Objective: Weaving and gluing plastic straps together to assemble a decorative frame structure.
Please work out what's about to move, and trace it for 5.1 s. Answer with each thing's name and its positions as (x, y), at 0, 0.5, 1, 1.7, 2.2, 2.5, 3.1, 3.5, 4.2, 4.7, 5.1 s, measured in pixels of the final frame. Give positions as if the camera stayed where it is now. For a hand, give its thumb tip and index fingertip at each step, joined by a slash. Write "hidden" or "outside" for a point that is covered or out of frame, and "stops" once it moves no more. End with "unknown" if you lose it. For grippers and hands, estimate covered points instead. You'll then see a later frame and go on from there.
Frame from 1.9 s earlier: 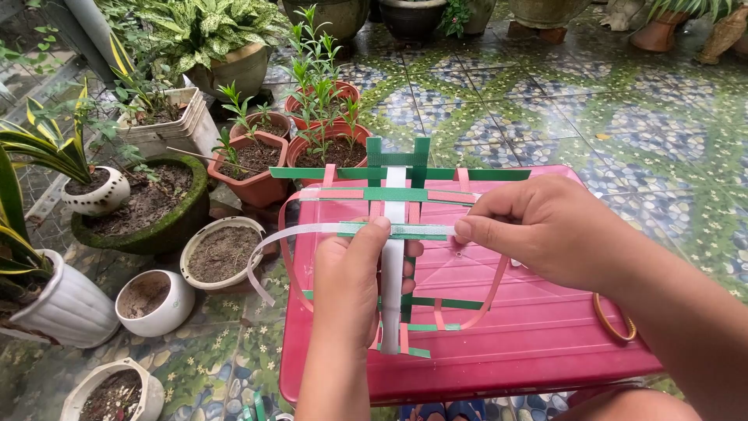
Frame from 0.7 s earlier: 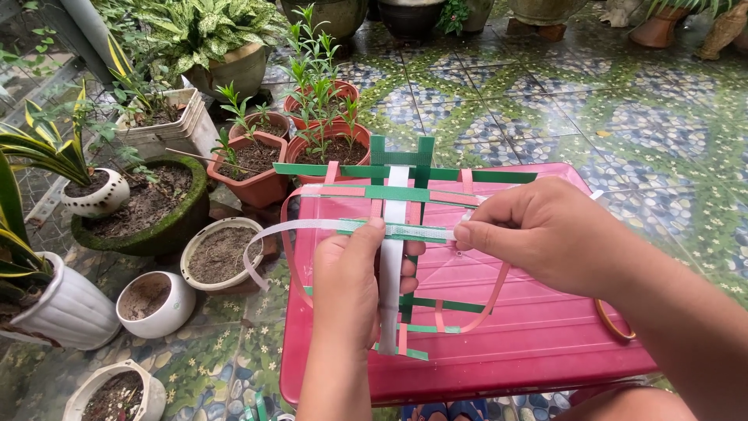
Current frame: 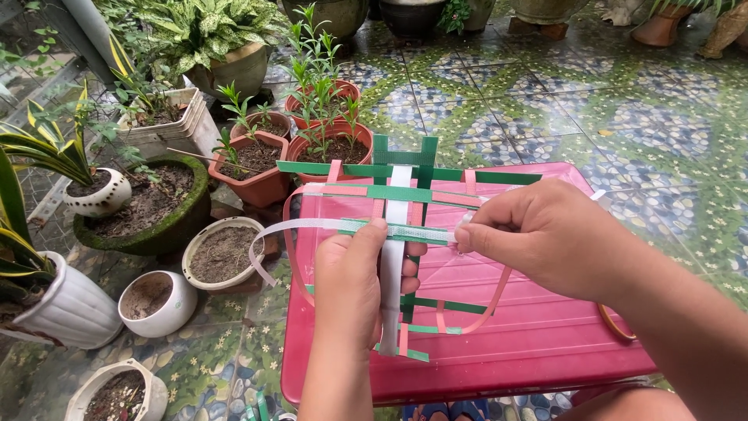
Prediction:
left hand: (379, 222)/(413, 242) (386, 223)/(415, 244) (386, 222)/(412, 246) (393, 234)/(417, 253) (397, 242)/(416, 260) (395, 242)/(414, 260) (391, 242)/(411, 256) (393, 244)/(411, 258) (392, 242)/(414, 254) (385, 237)/(406, 262) (387, 241)/(407, 265)
right hand: (457, 239)/(476, 267) (457, 242)/(471, 269) (455, 242)/(474, 270) (454, 244)/(472, 271) (455, 244)/(479, 272) (457, 242)/(480, 270) (446, 236)/(441, 239) (440, 228)/(443, 248) (439, 236)/(444, 246) stops

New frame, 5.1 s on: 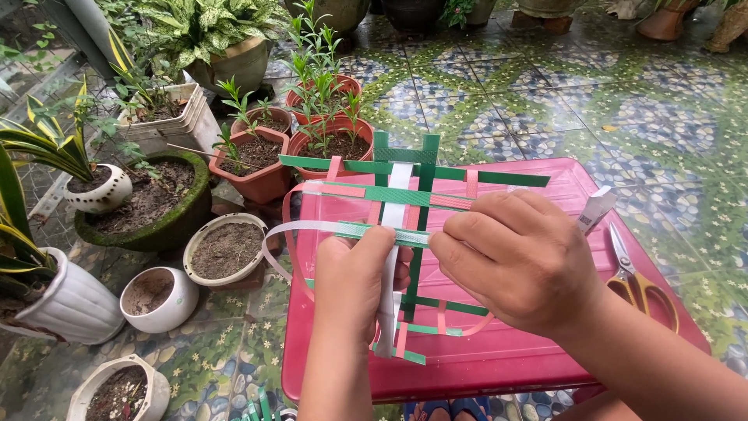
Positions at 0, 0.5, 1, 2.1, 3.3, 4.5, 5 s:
left hand: (389, 237)/(409, 261) (390, 241)/(394, 267) (397, 244)/(399, 268) (392, 241)/(397, 265) (372, 218)/(406, 252) (370, 223)/(402, 240) (372, 226)/(420, 253)
right hand: (443, 230)/(447, 244) (429, 230)/(423, 237) (416, 235)/(419, 237) (436, 239)/(437, 244) (452, 246)/(443, 242) (447, 274)/(417, 240) (453, 272)/(425, 240)

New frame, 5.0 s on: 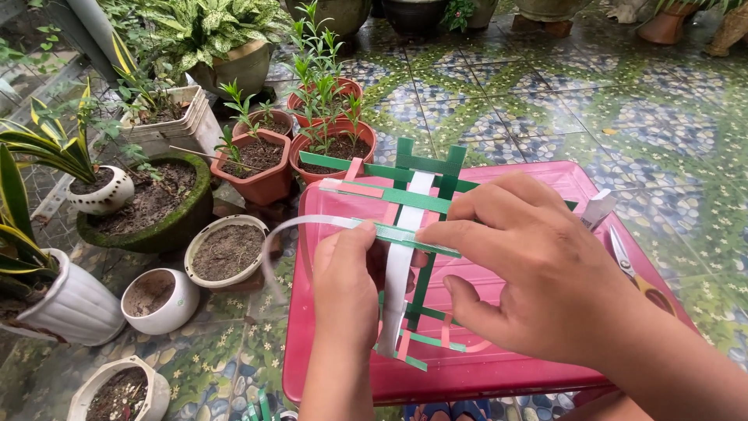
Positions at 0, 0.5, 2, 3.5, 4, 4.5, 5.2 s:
green, pink and white plastic strap frame: (404, 246) (409, 244) (418, 255) stops
right hand: (452, 272)/(423, 241) (462, 266)/(434, 239) (446, 214)/(448, 240) (456, 216)/(460, 244) (438, 208)/(458, 243) (442, 208)/(465, 247) (443, 202)/(452, 236)

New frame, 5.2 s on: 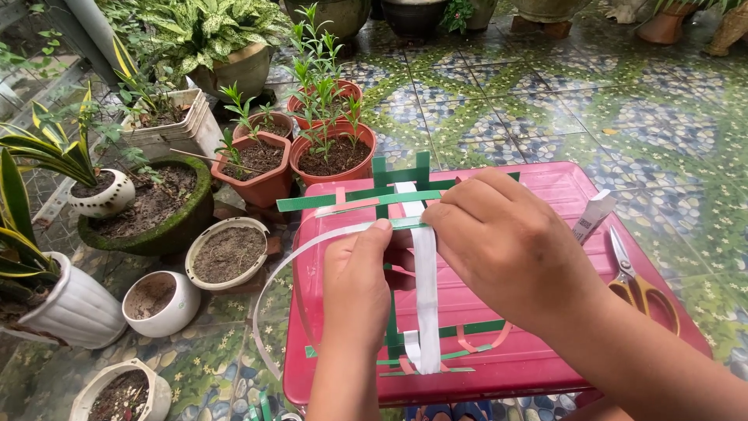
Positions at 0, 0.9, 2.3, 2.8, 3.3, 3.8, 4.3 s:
green, pink and white plastic strap frame: (414, 256) (416, 253) (414, 252) (415, 253) (417, 253) (415, 248) (405, 241)
left hand: (383, 223)/(417, 251) (383, 223)/(414, 251) (384, 223)/(414, 257) (384, 223)/(411, 254) (387, 224)/(416, 252) (383, 223)/(412, 251) (373, 224)/(356, 269)
right hand: (442, 204)/(452, 238) (443, 209)/(429, 222) (440, 207)/(449, 244) (432, 215)/(441, 241) (453, 207)/(436, 229) (435, 212)/(432, 224) (490, 231)/(498, 202)

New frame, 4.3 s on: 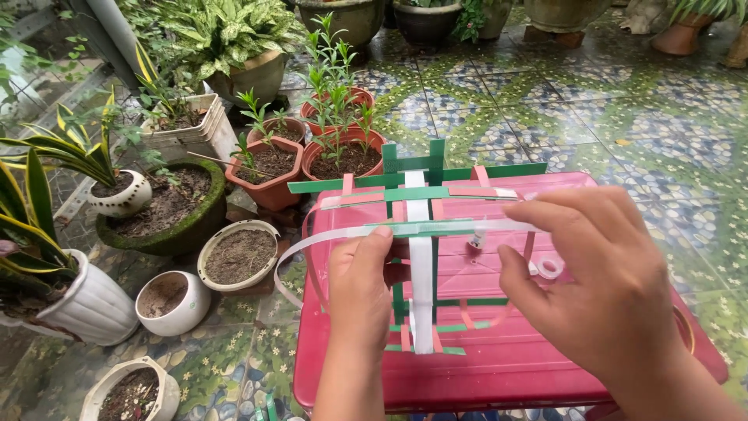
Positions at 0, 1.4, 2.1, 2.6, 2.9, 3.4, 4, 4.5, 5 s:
green, pink and white plastic strap frame: (417, 248) (421, 242) (421, 246) (422, 243) (429, 241) (425, 242) (419, 237) (411, 279) (400, 272)
left hand: (386, 230)/(369, 274) (387, 234)/(364, 278) (390, 233)/(391, 274) (389, 232)/(407, 259) (401, 230)/(438, 249) (407, 232)/(436, 245) (405, 234)/(413, 211) (407, 235)/(410, 210) (384, 233)/(384, 208)
right hand: (502, 240)/(511, 212) (466, 228)/(472, 238) (461, 232)/(466, 236) (633, 243)/(624, 235) (613, 242)/(598, 234) (564, 259)/(551, 249) (517, 301)/(517, 317) (518, 283)/(506, 306) (477, 251)/(490, 230)

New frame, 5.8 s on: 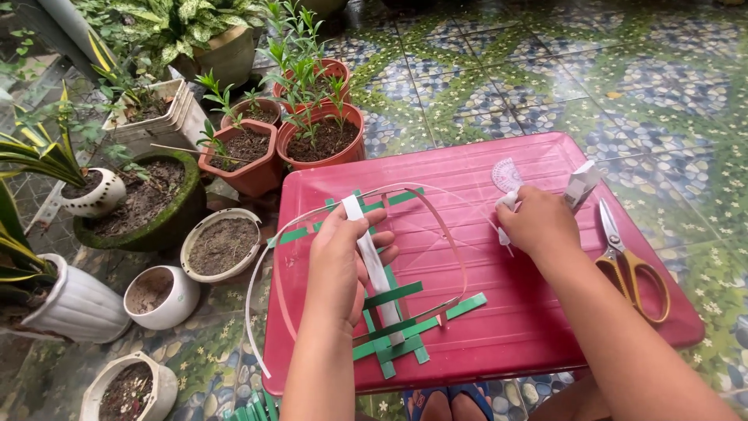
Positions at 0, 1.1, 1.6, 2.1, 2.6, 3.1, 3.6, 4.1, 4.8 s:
green, pink and white plastic strap frame: (373, 276) (378, 277) (381, 276) (380, 275) (381, 278) (383, 278) (387, 261) (415, 237) (434, 250)
small white glue bottle: (507, 203) (509, 201) (529, 191) stops
left hand: (360, 224)/(367, 204) (368, 238)/(345, 208) (364, 240)/(333, 217) (364, 244)/(336, 222) (381, 285)/(358, 252) (412, 297)/(412, 268) (414, 272)/(412, 266) (423, 258)/(417, 258) (458, 262)/(455, 249)
right hand: (504, 206)/(517, 211) (516, 207)/(534, 196) (531, 211)/(530, 216) (502, 208)/(495, 212) (478, 266)/(480, 285) (479, 221)/(486, 204) (488, 207)/(483, 217) (490, 200)/(492, 207) (459, 218)/(468, 210)

